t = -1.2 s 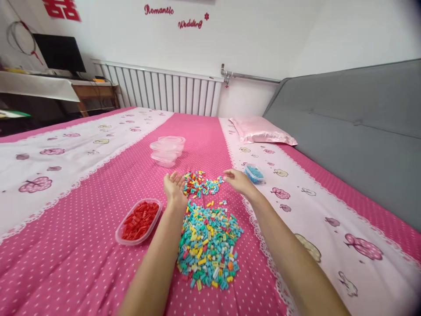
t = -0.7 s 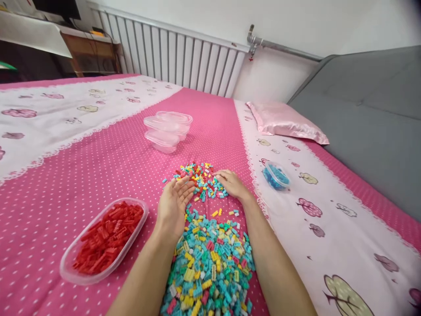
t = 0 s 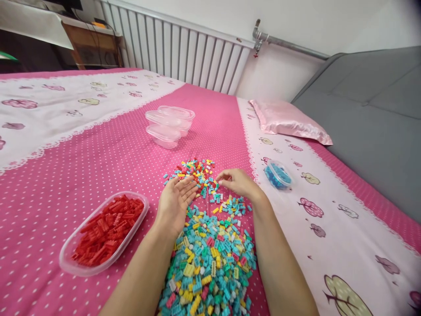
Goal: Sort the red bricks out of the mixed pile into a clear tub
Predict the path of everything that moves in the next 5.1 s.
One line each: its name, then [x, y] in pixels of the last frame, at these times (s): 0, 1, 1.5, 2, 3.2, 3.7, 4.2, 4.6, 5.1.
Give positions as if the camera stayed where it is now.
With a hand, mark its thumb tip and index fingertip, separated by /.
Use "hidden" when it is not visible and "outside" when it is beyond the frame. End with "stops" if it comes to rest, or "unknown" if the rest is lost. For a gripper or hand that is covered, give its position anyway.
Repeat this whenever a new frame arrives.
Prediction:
left hand: [180, 179]/[193, 177] [179, 180]/[192, 178] [180, 181]/[193, 178] [176, 184]/[186, 178] stops
right hand: [220, 184]/[216, 184] [211, 181]/[209, 179] [212, 179]/[210, 178] [208, 180]/[203, 177] [204, 184]/[204, 183] [208, 179]/[201, 172] [207, 180]/[204, 176] [203, 181]/[202, 176] [204, 177]/[204, 174]

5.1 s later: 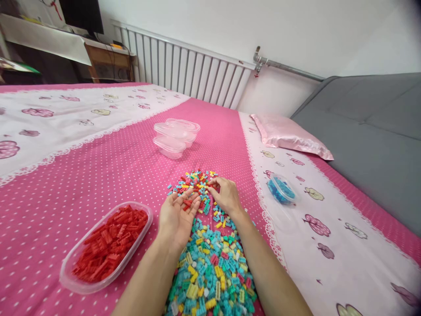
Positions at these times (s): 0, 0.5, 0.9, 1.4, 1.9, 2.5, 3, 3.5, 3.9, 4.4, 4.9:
right hand: [209, 188]/[209, 186] [205, 187]/[203, 181] [212, 187]/[205, 184] [208, 191]/[206, 190] [219, 186]/[216, 185] [212, 188]/[205, 181] [216, 185]/[212, 178] [218, 183]/[211, 177] [217, 181]/[208, 175] [206, 172]/[204, 177] [210, 184]/[201, 179]

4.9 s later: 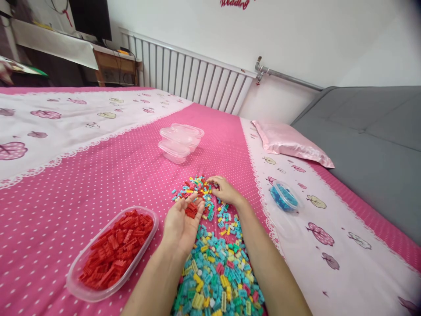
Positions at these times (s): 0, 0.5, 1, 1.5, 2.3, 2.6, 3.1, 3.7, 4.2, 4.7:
right hand: [214, 190]/[206, 184] [217, 193]/[213, 190] [215, 192]/[211, 190] [217, 197]/[215, 194] [218, 199]/[216, 200] [220, 201]/[219, 202] [208, 180]/[202, 171] [202, 194]/[195, 191] [212, 188]/[207, 185] [222, 190]/[218, 188]

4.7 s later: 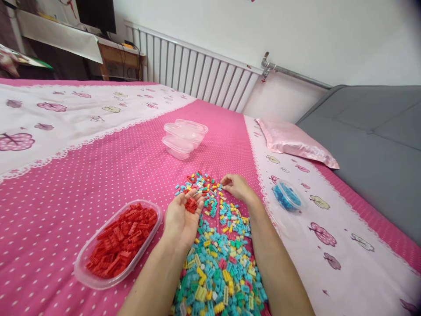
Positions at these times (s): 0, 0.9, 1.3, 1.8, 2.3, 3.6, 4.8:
right hand: [224, 187]/[221, 185] [216, 188]/[211, 184] [218, 189]/[215, 185] [219, 183]/[217, 181] [217, 180]/[213, 178] [215, 191]/[215, 189] [217, 182]/[216, 179]

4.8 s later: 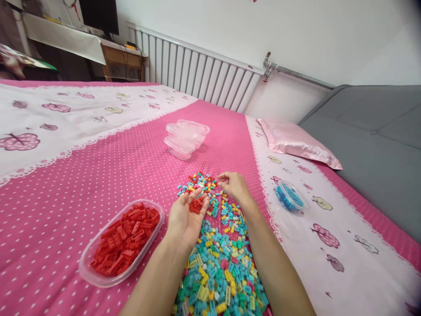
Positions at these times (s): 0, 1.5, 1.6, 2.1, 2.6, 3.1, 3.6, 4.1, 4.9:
handful of small red bricks: [196, 205] [115, 194] [98, 196] [128, 204] hidden hidden hidden hidden hidden
left hand: [189, 195]/[194, 189] [95, 184]/[105, 170] [68, 186]/[80, 173] [118, 173]/[145, 181] [120, 168]/[145, 176] [121, 164]/[142, 161] [229, 233]/[220, 215] [232, 252]/[221, 223] [228, 262]/[222, 229]
right hand: [219, 182]/[217, 179] [210, 193]/[208, 186] [207, 196]/[205, 189] [200, 206]/[198, 200] [205, 199]/[202, 194] [221, 189]/[217, 179] [213, 202]/[207, 197] [216, 208]/[217, 203] [215, 210]/[216, 207]

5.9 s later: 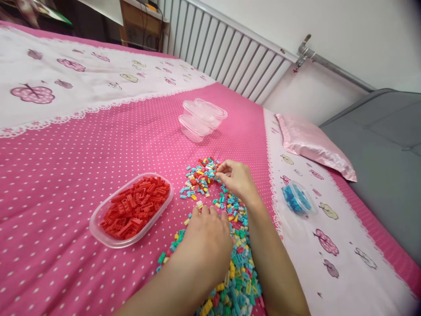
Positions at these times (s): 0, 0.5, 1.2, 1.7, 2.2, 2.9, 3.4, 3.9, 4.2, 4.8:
small red brick: hidden hidden hidden hidden hidden hidden hidden [210, 178] [213, 178] [223, 171]
left hand: [229, 238]/[226, 213] [220, 218]/[210, 203] [216, 205]/[205, 190] [217, 199]/[206, 182] [214, 202]/[201, 180] [217, 204]/[206, 184] [216, 207]/[206, 187] [215, 205]/[204, 186] [220, 199]/[206, 184] [204, 174]/[218, 176]
right hand: [218, 174]/[219, 173] [217, 187]/[223, 171] [213, 175]/[214, 159] [214, 170]/[212, 159] [213, 165]/[213, 154] [211, 176]/[207, 168] [222, 173]/[216, 166] [215, 180]/[209, 176] [216, 179]/[214, 178] [225, 174]/[226, 169]

